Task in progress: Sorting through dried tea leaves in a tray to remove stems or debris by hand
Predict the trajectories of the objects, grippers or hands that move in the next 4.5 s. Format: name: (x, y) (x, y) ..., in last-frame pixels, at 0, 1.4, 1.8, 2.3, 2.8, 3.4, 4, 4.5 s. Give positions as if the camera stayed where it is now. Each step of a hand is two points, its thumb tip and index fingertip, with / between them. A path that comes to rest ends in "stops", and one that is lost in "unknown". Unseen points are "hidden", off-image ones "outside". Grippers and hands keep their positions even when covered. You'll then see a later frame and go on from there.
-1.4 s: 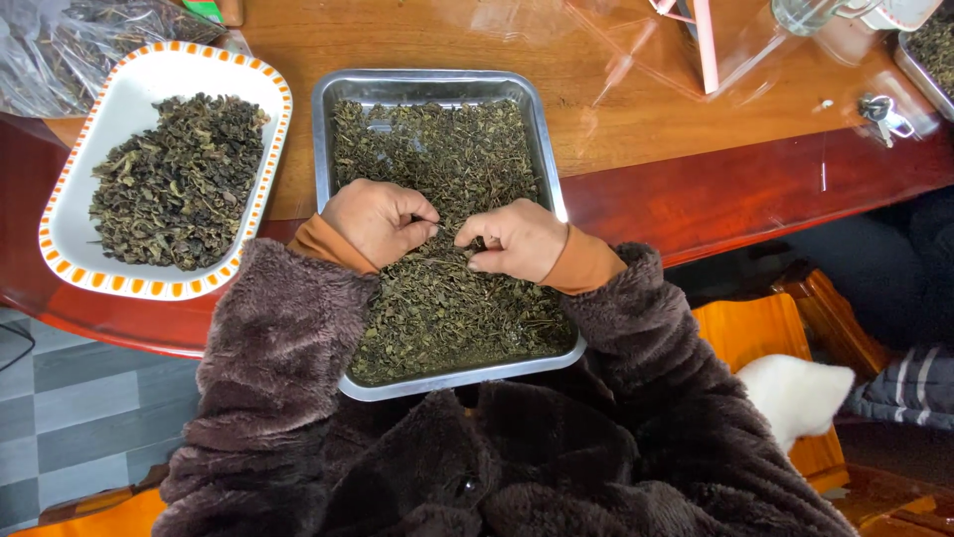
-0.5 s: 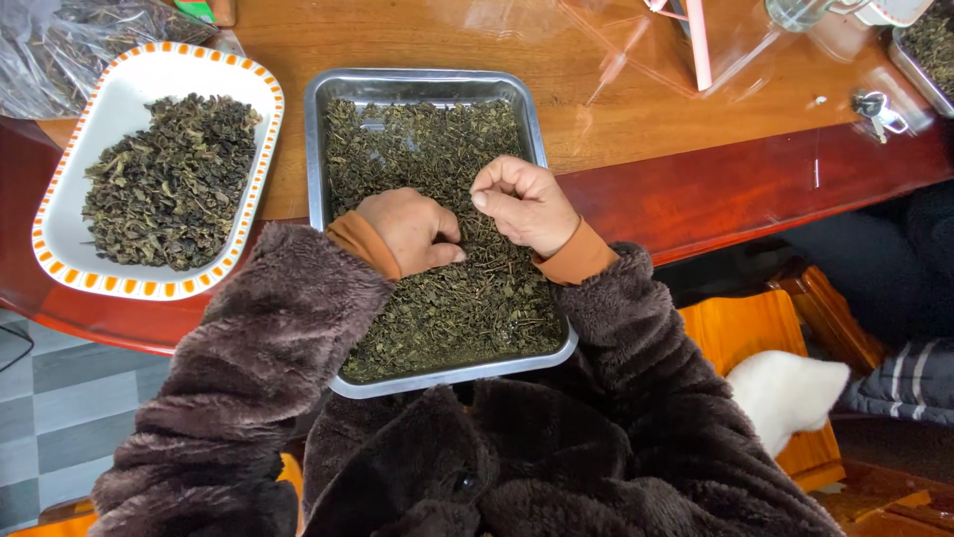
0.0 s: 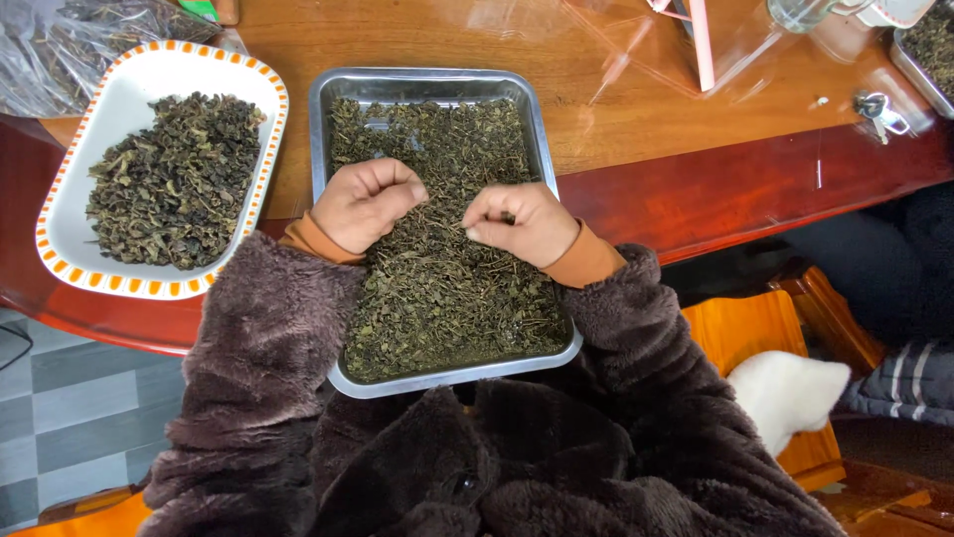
handful of dried tea leaves: hidden (522, 199) (535, 208) (434, 94) hidden hidden hidden hidden
left hand: (421, 186)/(424, 196) (385, 152)/(392, 185) (386, 146)/(397, 179) (419, 178)/(412, 212) (421, 258)/(416, 261) (204, 99)/(211, 98) (281, 151)/(209, 69) (436, 210)/(398, 166)
right hand: (467, 224)/(462, 223) (484, 201)/(483, 204) (510, 185)/(499, 181) (396, 47)/(396, 54) outside/(168, 1) (574, 65)/(504, 81) (515, 109)/(518, 99) (486, 103)/(491, 85)

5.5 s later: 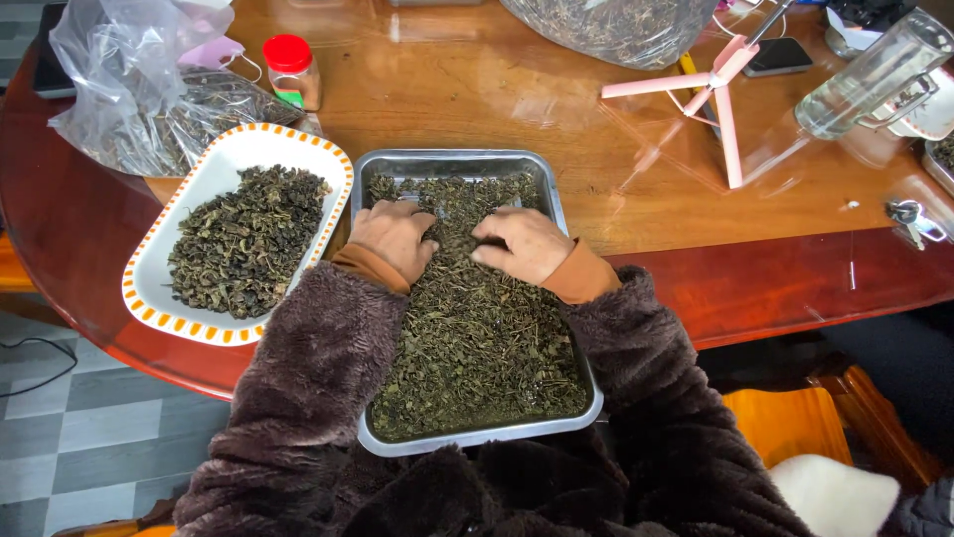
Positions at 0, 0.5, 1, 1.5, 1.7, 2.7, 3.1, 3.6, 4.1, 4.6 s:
left hand: (435, 244)/(436, 219) (448, 239)/(458, 233) (443, 232)/(457, 220) (461, 272)/(463, 257) (459, 274)/(463, 261) (457, 232)/(457, 230) (445, 232)/(446, 230) (421, 215)/(436, 207) stops
right hand: (476, 245)/(475, 236) (478, 241)/(471, 239) (498, 201)/(491, 223) (484, 269)/(483, 260) (485, 269)/(485, 264) (491, 249)/(494, 247) (485, 259)/(483, 251) (490, 252)/(490, 253) (486, 269)/(477, 269) (479, 288)/(478, 281)

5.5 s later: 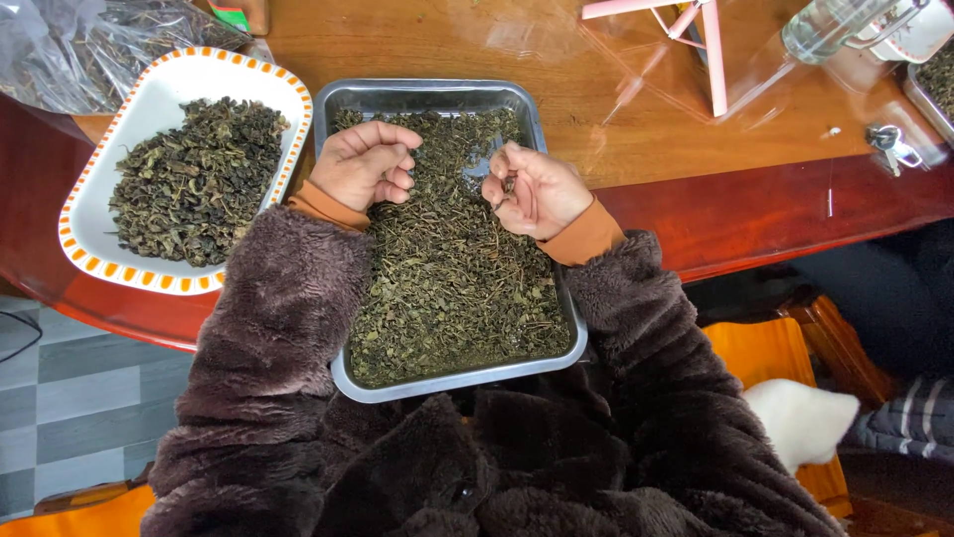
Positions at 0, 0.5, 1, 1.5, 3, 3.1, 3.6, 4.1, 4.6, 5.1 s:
small bunch of dried tea leaves: (508, 183) hidden hidden hidden hidden hidden hidden hidden (502, 208) (504, 207)
left hand: (404, 148)/(416, 139) (369, 106)/(378, 101) (270, 78)/(314, 88) (339, 87)/(382, 115) (405, 171)/(411, 163) (408, 172)/(414, 163) (416, 182)/(429, 175) (421, 195)/(435, 189) (423, 197)/(435, 189) (416, 236)/(427, 230)
right hand: (509, 149)/(501, 171) (477, 176)/(481, 174) (350, 188)/(359, 173) (453, 162)/(443, 176) (499, 167)/(479, 162) (497, 172)/(478, 169) (451, 207)/(453, 200) (462, 195)/(463, 193) (475, 178)/(471, 185) (488, 187)/(477, 177)

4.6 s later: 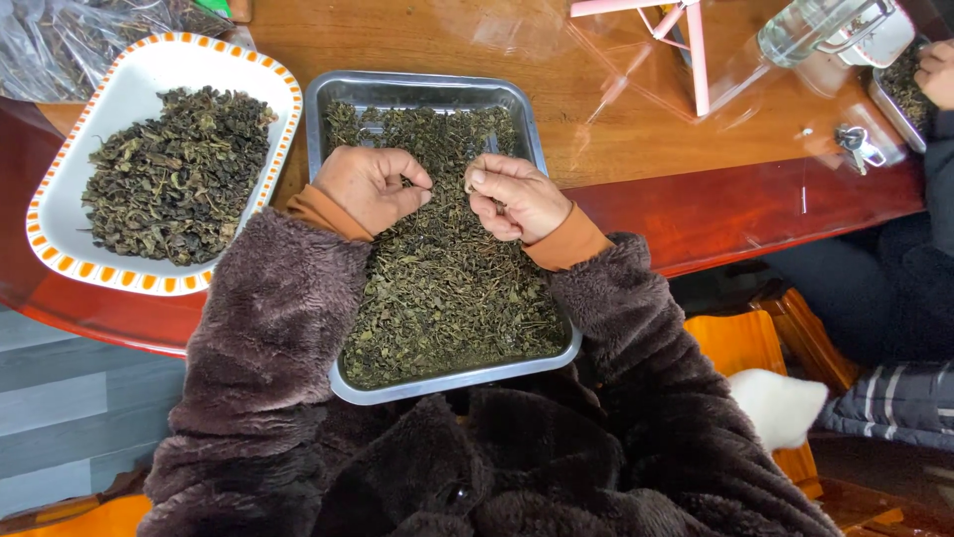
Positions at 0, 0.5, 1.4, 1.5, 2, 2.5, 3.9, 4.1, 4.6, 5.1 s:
left hand: (419, 196)/(431, 188) (412, 235)/(423, 229) (413, 229)/(414, 230) (416, 216)/(415, 218) (415, 187)/(419, 188) (406, 158)/(411, 165) (405, 172)/(421, 164) (404, 167)/(420, 162) (399, 154)/(407, 146) (412, 165)/(416, 150)
right hand: (472, 176)/(468, 183) (484, 185)/(474, 176) (497, 171)/(493, 166) (493, 178)/(484, 176) (475, 180)/(475, 187) (494, 184)/(485, 176) (500, 196)/(490, 198) (501, 224)/(492, 222) (464, 186)/(457, 178) (452, 218)/(442, 217)

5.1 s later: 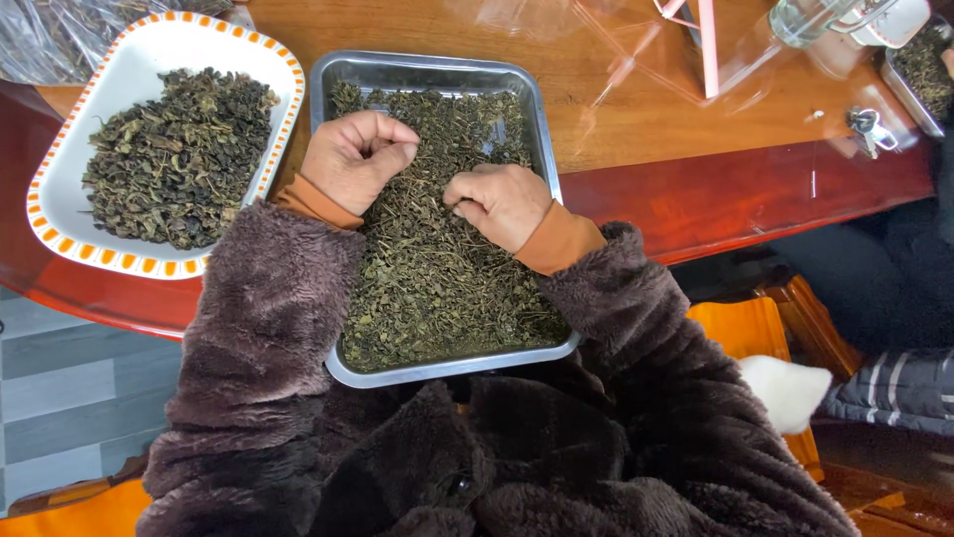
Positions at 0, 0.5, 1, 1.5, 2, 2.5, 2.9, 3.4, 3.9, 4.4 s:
left hand: (414, 148)/(418, 133) (416, 211)/(416, 210) (400, 226)/(407, 218) (415, 227)/(417, 224) (411, 187)/(419, 185) (396, 163)/(398, 162) (376, 156)/(381, 149) (378, 158)/(391, 145) (382, 166)/(397, 151) (382, 166)/(398, 149)
right hand: (455, 203)/(445, 202) (493, 166)/(484, 166) (445, 223)/(442, 215) (470, 163)/(468, 186) (469, 207)/(467, 203) (494, 175)/(491, 177) (491, 158)/(476, 168) (478, 176)/(472, 176) (457, 192)/(461, 201) (442, 149)/(433, 151)

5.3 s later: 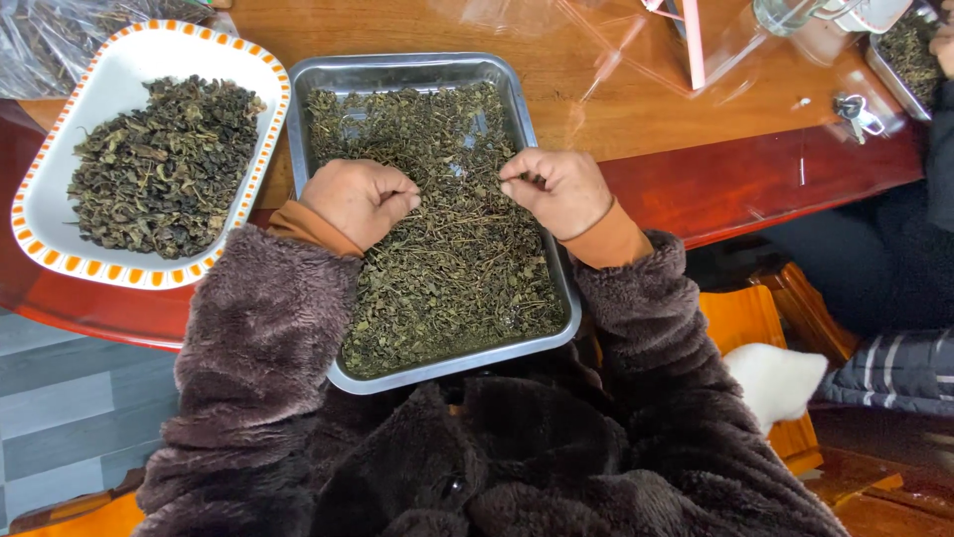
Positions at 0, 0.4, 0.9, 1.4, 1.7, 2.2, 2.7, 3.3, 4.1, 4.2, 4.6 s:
left hand: (410, 193)/(421, 199) (409, 185)/(415, 179) (399, 167)/(407, 170) (372, 167)/(381, 157) (375, 167)/(386, 158) (377, 168)/(389, 152) (380, 167)/(392, 152) (394, 175)/(399, 161) (429, 238)/(426, 214) (435, 238)/(429, 217) (422, 213)/(430, 209)
right hand: (503, 186)/(496, 178) (487, 195)/(477, 191) (526, 161)/(517, 158) (523, 172)/(517, 164) (486, 196)/(476, 194) (448, 212)/(438, 209) (434, 218)/(430, 220) (443, 199)/(442, 207) (465, 194)/(447, 203) (435, 215)/(427, 211) (445, 203)/(439, 204)

